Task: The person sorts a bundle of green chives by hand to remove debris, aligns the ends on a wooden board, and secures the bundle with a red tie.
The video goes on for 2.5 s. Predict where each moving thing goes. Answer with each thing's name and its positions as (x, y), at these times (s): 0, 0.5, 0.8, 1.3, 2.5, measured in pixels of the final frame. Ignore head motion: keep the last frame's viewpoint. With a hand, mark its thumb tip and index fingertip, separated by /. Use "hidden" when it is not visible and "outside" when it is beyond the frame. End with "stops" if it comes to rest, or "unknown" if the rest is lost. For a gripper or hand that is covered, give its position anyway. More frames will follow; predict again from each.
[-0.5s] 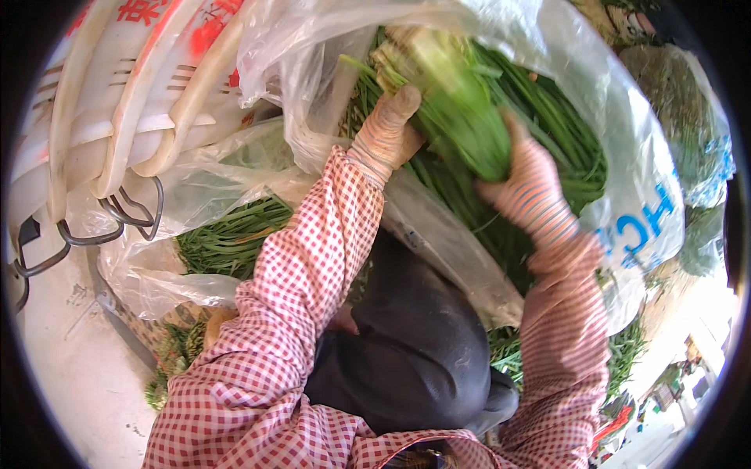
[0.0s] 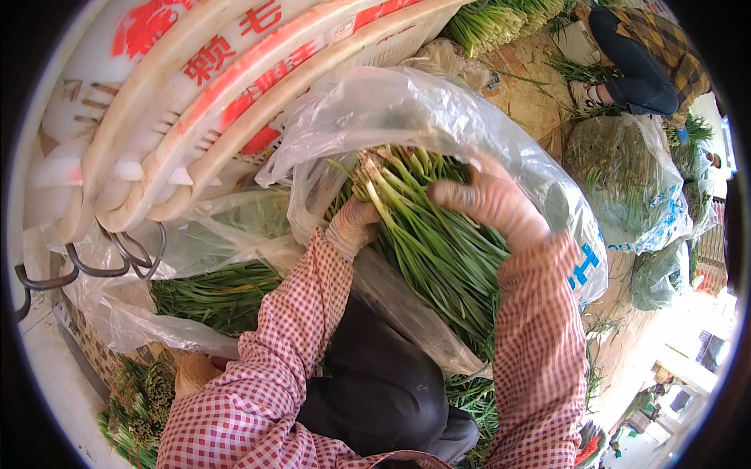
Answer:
bundle of green chives: (425, 229) (521, 273) (547, 338) (558, 346) outside
left hand: (385, 209)/(401, 179) (486, 240)/(527, 221) (524, 371)/(576, 289) (536, 359)/(562, 312) (419, 316)/(460, 265)
right hand: (434, 196)/(436, 137) (464, 307)/(548, 215) (568, 340)/(591, 316) (552, 338)/(577, 322) outside

